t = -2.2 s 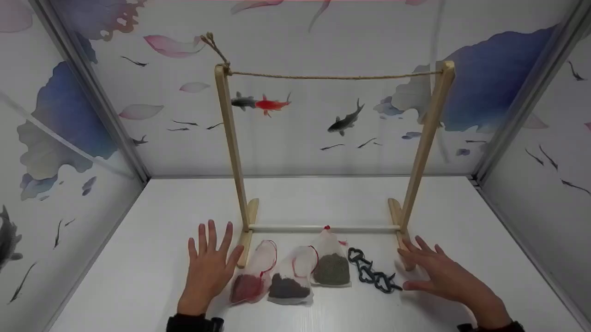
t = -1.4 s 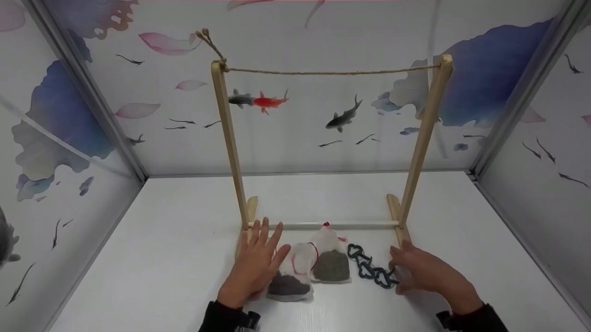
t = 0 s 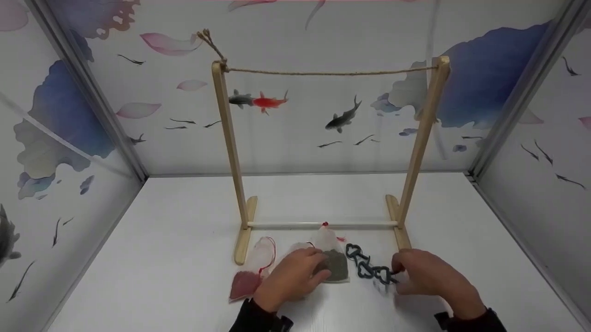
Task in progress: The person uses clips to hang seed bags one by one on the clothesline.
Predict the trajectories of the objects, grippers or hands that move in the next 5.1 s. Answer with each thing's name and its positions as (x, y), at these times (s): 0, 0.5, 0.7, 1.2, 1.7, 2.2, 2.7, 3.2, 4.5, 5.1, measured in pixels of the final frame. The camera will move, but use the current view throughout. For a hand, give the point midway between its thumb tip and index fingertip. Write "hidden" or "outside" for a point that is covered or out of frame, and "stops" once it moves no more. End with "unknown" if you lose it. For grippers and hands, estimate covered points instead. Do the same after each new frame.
dark green clip: (383, 275) (355, 256) (352, 255) (347, 251) (345, 240) (347, 239) (348, 237) (356, 232) (363, 229) (363, 230)
left hand: (333, 266) (360, 262) (357, 258) (352, 253) (350, 241) (351, 240) (353, 239) (337, 226) (325, 248) (325, 251)
right hand: (399, 282) (368, 259) (364, 259) (357, 253) (360, 241) (362, 239) (361, 238) (369, 234) (374, 233) (373, 233)

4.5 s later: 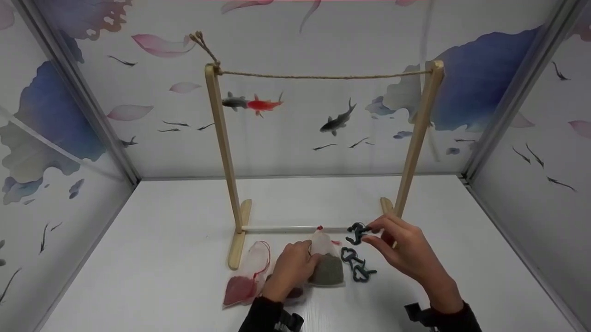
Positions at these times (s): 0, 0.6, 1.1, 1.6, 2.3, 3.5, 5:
mesh bag of green seeds: (327, 262) (329, 261) (331, 261) (331, 261) (341, 248) (363, 124) (365, 121)
dark green clip: (358, 233) (358, 234) (358, 234) (358, 234) (378, 209) (410, 71) (388, 89)
left hand: (320, 252) (320, 254) (323, 255) (326, 247) (343, 240) (358, 109) (361, 100)
right hand: (369, 237) (368, 236) (368, 238) (368, 238) (392, 213) (431, 70) (408, 87)

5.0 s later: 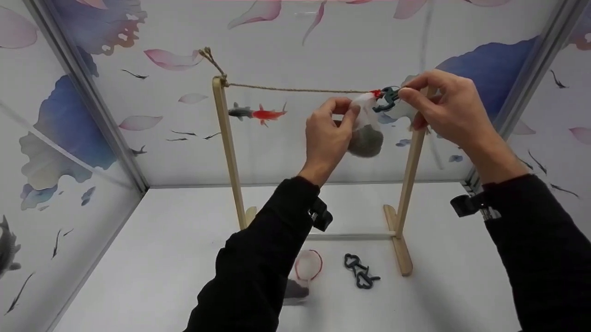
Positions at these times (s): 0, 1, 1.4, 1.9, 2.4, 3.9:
mesh bag of green seeds: (365, 129) (369, 134) (370, 140) stops
left hand: (361, 109) (366, 111) (367, 116) (362, 132) (350, 163) (335, 260)
right hand: (405, 97) (394, 101) (389, 100) (390, 121) (392, 161) (364, 268)

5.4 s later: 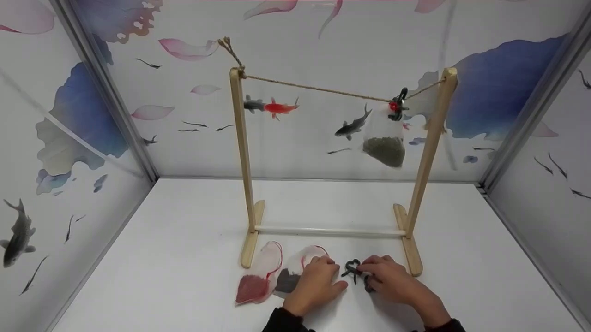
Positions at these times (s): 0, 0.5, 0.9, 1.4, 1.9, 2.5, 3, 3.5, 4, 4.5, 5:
left hand: (346, 278) (350, 281) (347, 281) (347, 279) (349, 283) (346, 280) (345, 276) (349, 274) (350, 267) stops

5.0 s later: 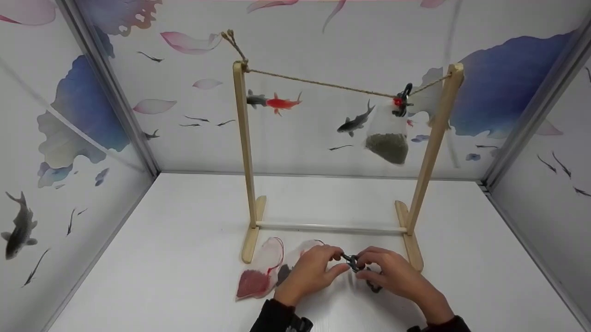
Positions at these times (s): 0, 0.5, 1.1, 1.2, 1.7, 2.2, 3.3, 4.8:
mesh bag of black seeds: (285, 270) (285, 270) (285, 270) (285, 270) (297, 271) (307, 266) (315, 268) (366, 164)
dark green clip: (352, 262) (348, 257) (320, 238) (310, 236) (294, 236) (294, 237) (295, 236) (324, 127)
left hand: (350, 261) (346, 256) (314, 238) (305, 235) (289, 235) (289, 236) (291, 235) (321, 129)
right hand: (359, 273) (358, 268) (351, 261) (347, 257) (324, 263) (325, 257) (332, 254) (366, 141)

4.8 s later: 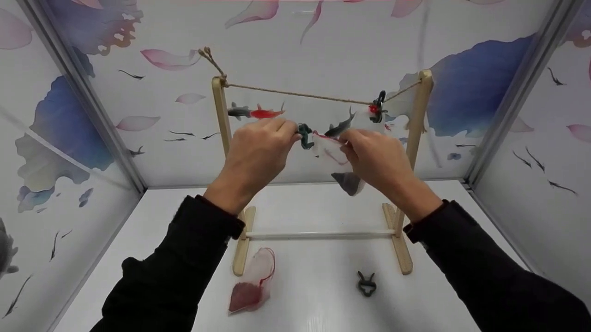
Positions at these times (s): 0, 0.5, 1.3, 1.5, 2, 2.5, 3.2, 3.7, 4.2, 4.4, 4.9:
mesh bag of black seeds: (344, 171) (345, 148) (342, 136) (342, 137) (344, 144) (334, 149) stops
dark green clip: (305, 136) (315, 103) (326, 108) (328, 103) (333, 105) (338, 110) stops
dark green clip: (367, 285) (367, 285) (367, 285) (367, 285) (367, 285) (367, 285) (367, 285) (365, 282) (346, 283) (343, 284) (339, 287)
left hand: (301, 138) (305, 103) (314, 103) (319, 103) (336, 107) (326, 135) (309, 199) (314, 235) (330, 264) (332, 276) (341, 292)
right hand: (347, 148) (350, 121) (346, 110) (346, 111) (349, 116) (351, 136) (369, 254) (370, 277) (358, 285) (355, 287) (353, 292)

